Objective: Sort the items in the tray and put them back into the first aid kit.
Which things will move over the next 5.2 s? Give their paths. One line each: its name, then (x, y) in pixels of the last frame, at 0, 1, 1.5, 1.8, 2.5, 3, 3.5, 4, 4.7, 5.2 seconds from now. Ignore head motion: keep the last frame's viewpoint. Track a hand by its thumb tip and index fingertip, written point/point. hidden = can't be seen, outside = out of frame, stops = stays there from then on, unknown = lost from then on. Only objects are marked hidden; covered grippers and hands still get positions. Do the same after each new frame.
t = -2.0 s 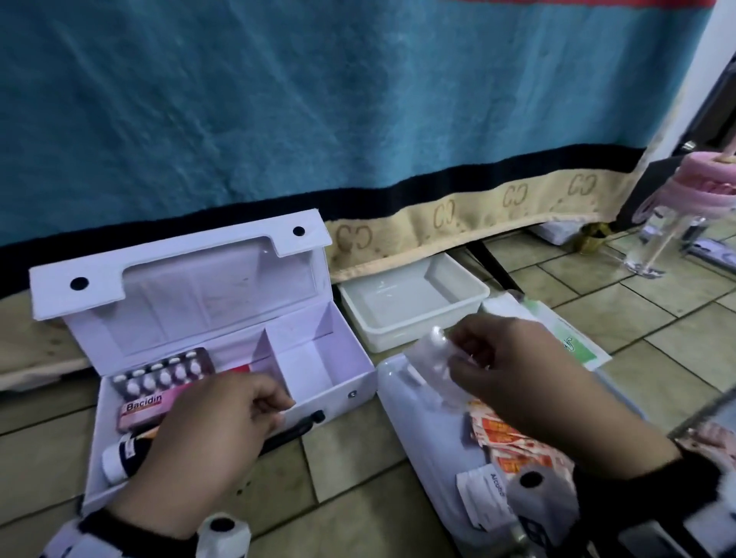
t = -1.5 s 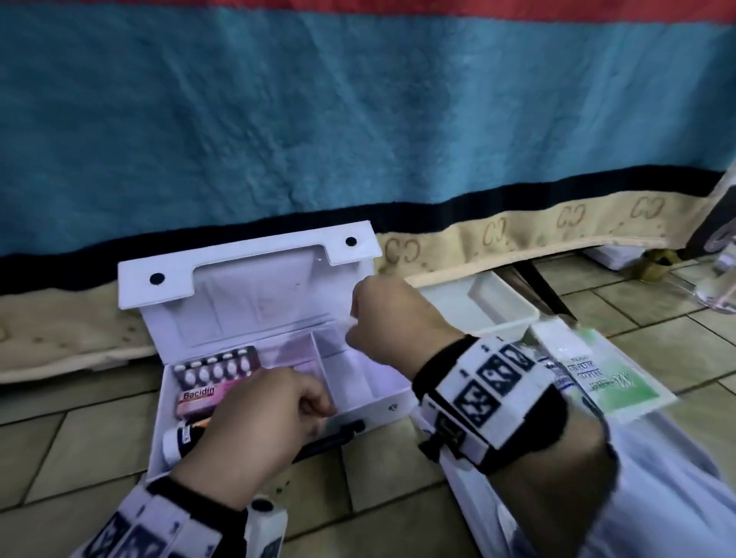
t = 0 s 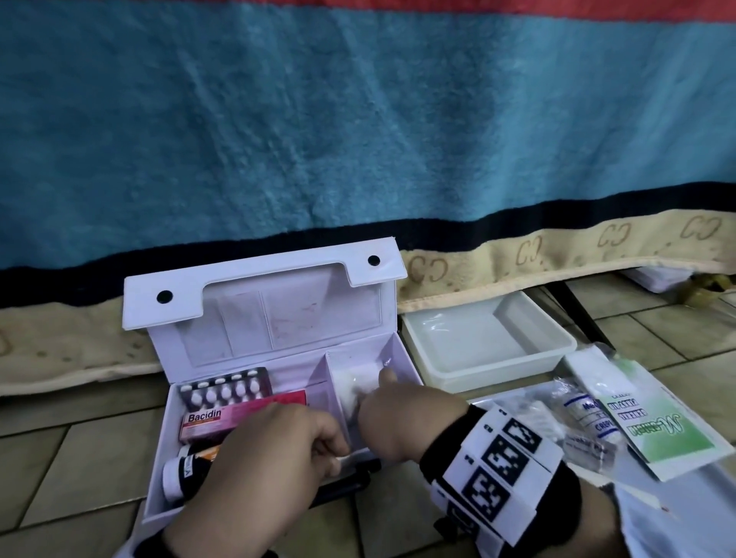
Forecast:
square white gauze packet: (359, 383) (370, 398) (370, 398) (370, 398) hidden hidden hidden hidden hidden hidden
white cotton pad packet: (592, 368) (589, 371) (605, 359) (567, 278) (366, 379) (353, 386) stops
crepe bandage roll with blue label: (584, 412) (584, 412) (584, 412) (584, 412) (584, 412) (584, 412) (584, 412) (584, 412) (593, 397) (368, 403)
left hand: (350, 460)/(349, 472) (346, 465)/(353, 461) (348, 458)/(353, 463) (346, 462)/(349, 469) (345, 458)/(348, 469) (347, 458)/(353, 467) (344, 455)/(346, 468) (343, 458)/(348, 466) (353, 456)/(346, 460) (356, 454)/(351, 456)
right hand: (383, 433)/(382, 425) (581, 374)/(604, 361) (593, 343)/(627, 359) (548, 266)/(598, 271) (393, 345)/(383, 327) (385, 402)/(373, 400) (447, 327)/(422, 308) (628, 405)/(616, 393) (600, 401)/(628, 392) (417, 393)/(380, 362)

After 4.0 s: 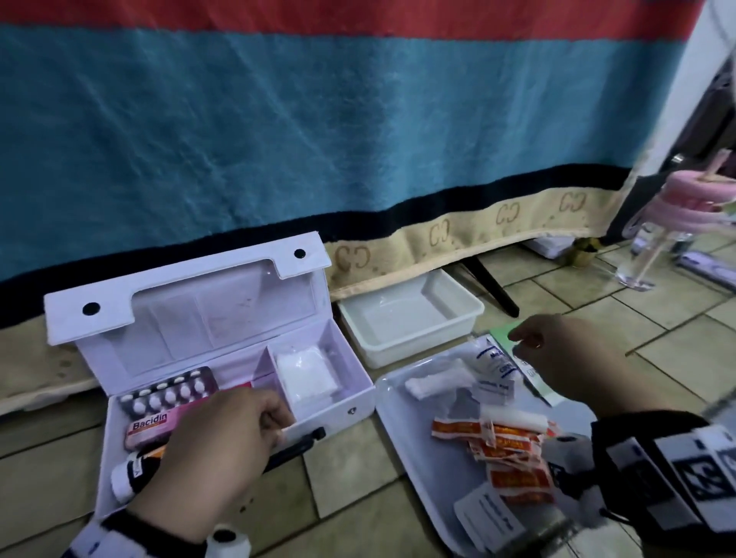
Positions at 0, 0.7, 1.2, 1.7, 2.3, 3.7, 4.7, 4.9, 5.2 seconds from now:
crepe bandage roll with blue label: (497, 364) (496, 346) (304, 378) (304, 398) (304, 399) (320, 400) stops
clear bag of cotton swabs: (440, 381) (440, 381) (440, 381) (440, 381) (440, 381) (296, 366) (299, 357) stops
small white gauze roll: hidden hidden hidden hidden hidden (461, 366) (461, 366) (458, 364) (445, 365)
right hand: (517, 346)/(510, 339) (500, 348)/(521, 338) (346, 362)/(313, 342) (333, 382)/(306, 364) (329, 362)/(308, 369) (337, 343)/(313, 340) (485, 386)/(495, 364) (461, 361)/(482, 361) (451, 375)/(456, 371)

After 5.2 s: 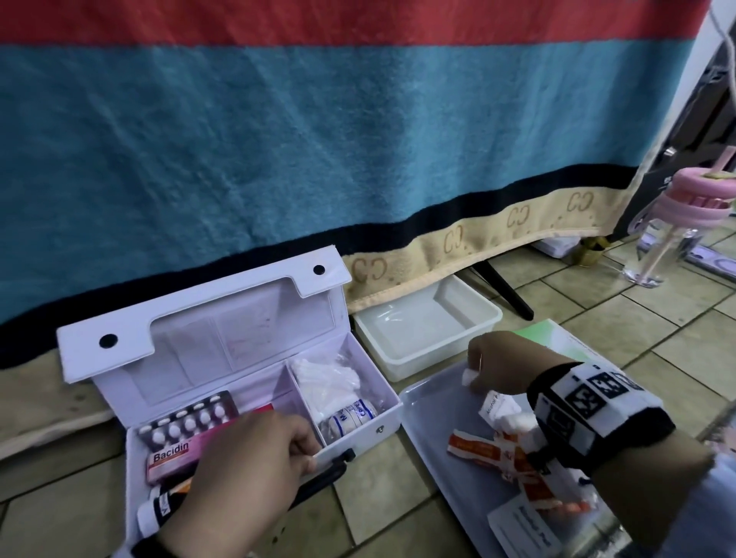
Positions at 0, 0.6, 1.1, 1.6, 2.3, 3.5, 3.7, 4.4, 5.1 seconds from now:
white first aid kit case with hinged lid: (241, 397) (241, 397) (241, 397) (241, 397) (241, 397) (241, 397) (241, 397) (241, 397) (266, 391)
small white gauze roll: (470, 376) (400, 389) (341, 399) stops
long white bandage roll: (520, 422) (520, 422) (458, 391) (418, 370) (371, 386) stops
green first aid guide booklet: (554, 341) (554, 341) (554, 341) (554, 341) (554, 341) (554, 341) (582, 371) (526, 331) (216, 281)
white printed checklist card: hidden hidden hidden hidden hidden hidden hidden (451, 374) (127, 445)
left hand: (331, 454)/(319, 465) (326, 456)/(321, 465) (327, 454)/(319, 463) (330, 452)/(320, 464) (327, 456)/(314, 465) (318, 467)/(320, 469) (320, 466)/(324, 468) (366, 444)/(348, 389) (120, 406)/(86, 437)
right hand: (475, 385)/(479, 381) (348, 388)/(331, 384) (525, 401)/(504, 396) (402, 369)/(406, 347) (425, 348)/(425, 340) (535, 420)/(533, 387) (570, 361)/(596, 338) (513, 337)/(521, 339) (272, 283)/(258, 284)

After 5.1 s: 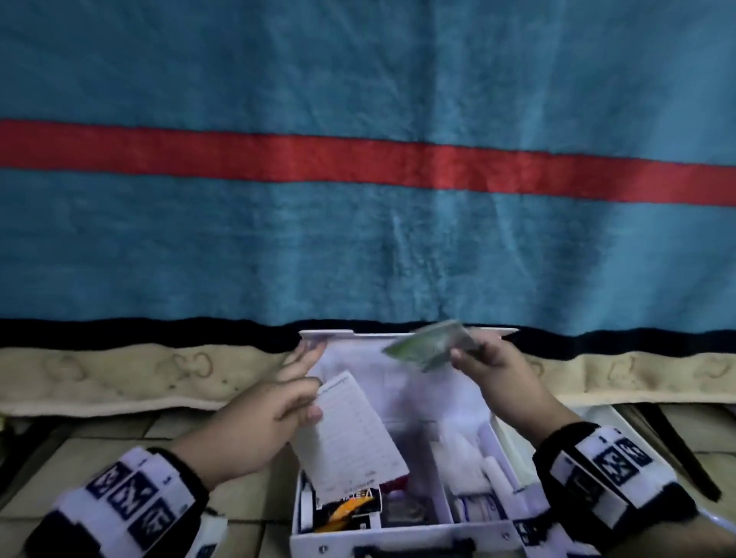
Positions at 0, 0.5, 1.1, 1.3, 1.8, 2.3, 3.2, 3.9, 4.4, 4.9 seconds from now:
white first aid kit case with hinged lid: (408, 443) (412, 423) (406, 430) (404, 435) (403, 432) (400, 425) (398, 424) (405, 444) stops
green first aid guide booklet: (428, 344) (382, 310) (353, 370) (350, 378) (357, 391) stops
white printed checklist card: (346, 438) (340, 419) (348, 435) (349, 435) (358, 404) (425, 313) (429, 386) (440, 385) stops
left hand: (335, 408)/(314, 420) (326, 388)/(314, 397) (328, 407)/(304, 421) (329, 409)/(299, 418) (331, 389)/(328, 401) (337, 401)/(355, 359) (318, 410)/(356, 377) (384, 443)/(401, 435) (412, 530)/(417, 533) (412, 532)/(421, 535)
right hand: (447, 354)/(440, 352) (402, 319)/(398, 317) (382, 348)/(358, 330) (380, 363)/(359, 359) (384, 344)/(397, 375) (454, 304)/(441, 293) (428, 360)/(424, 366) (556, 357)/(539, 352) outside outside

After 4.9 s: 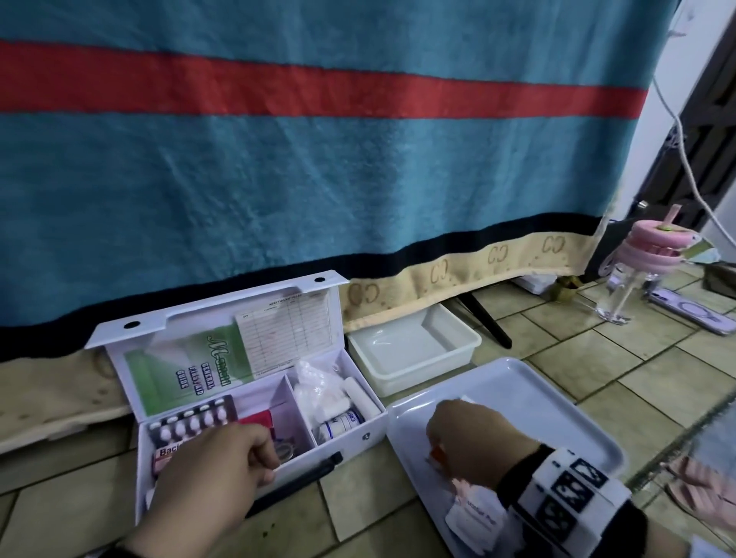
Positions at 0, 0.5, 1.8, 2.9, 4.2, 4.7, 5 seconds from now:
orange adhesive plaster: (439, 457) (301, 382) (234, 344) hidden (248, 347) stops
strip of orange adhesive plasters: hidden hidden hidden hidden (445, 368) (262, 290) (269, 324)
left hand: (277, 475)/(282, 473) (266, 457)/(276, 465) (259, 453)/(280, 452) (277, 462)/(263, 454) (205, 383)/(227, 323) (246, 362)/(249, 330) (248, 347)/(249, 334)
right hand: (431, 450)/(441, 453) (303, 381)/(297, 389) (239, 330)/(234, 341) (451, 370)/(441, 361) (442, 359)/(431, 357) (270, 289)/(264, 282) (275, 309)/(261, 310)

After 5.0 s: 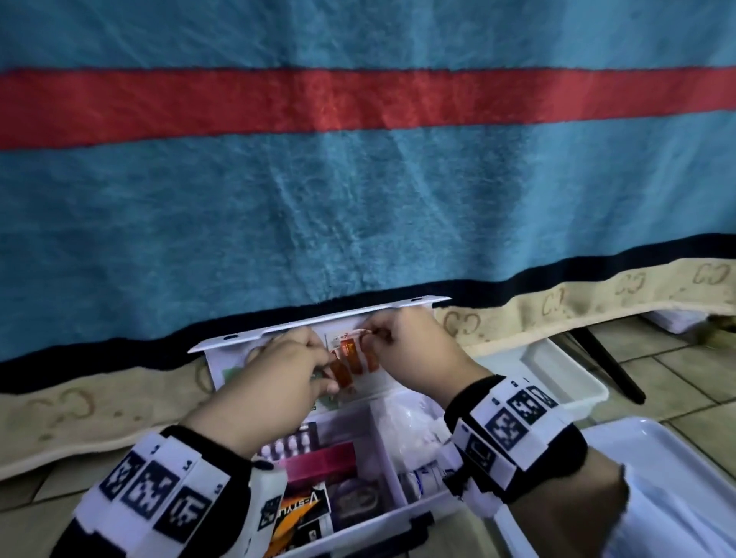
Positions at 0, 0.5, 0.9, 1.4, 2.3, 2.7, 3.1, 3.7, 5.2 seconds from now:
strip of orange adhesive plasters: (360, 352) (360, 361) (364, 374) (371, 373) stops
pair of orange adhesive plasters: hidden hidden hidden hidden (618, 525) (618, 521) (648, 515) (424, 414) (360, 369)
left hand: (338, 376)/(338, 360) (341, 350)/(330, 367) (362, 337)/(322, 369) (356, 341)/(346, 356) (388, 503)/(406, 520) (408, 503)/(414, 517) (406, 503)/(413, 500) (324, 551)/outside (322, 526)/(311, 549)
right hand: (367, 336)/(352, 336) (378, 337)/(360, 345) (373, 344)/(373, 352) (383, 320)/(370, 317) (633, 530)/(621, 493) (639, 527)/(658, 532) (656, 510)/(655, 509) (427, 424)/(435, 432) (370, 324)/(354, 325)

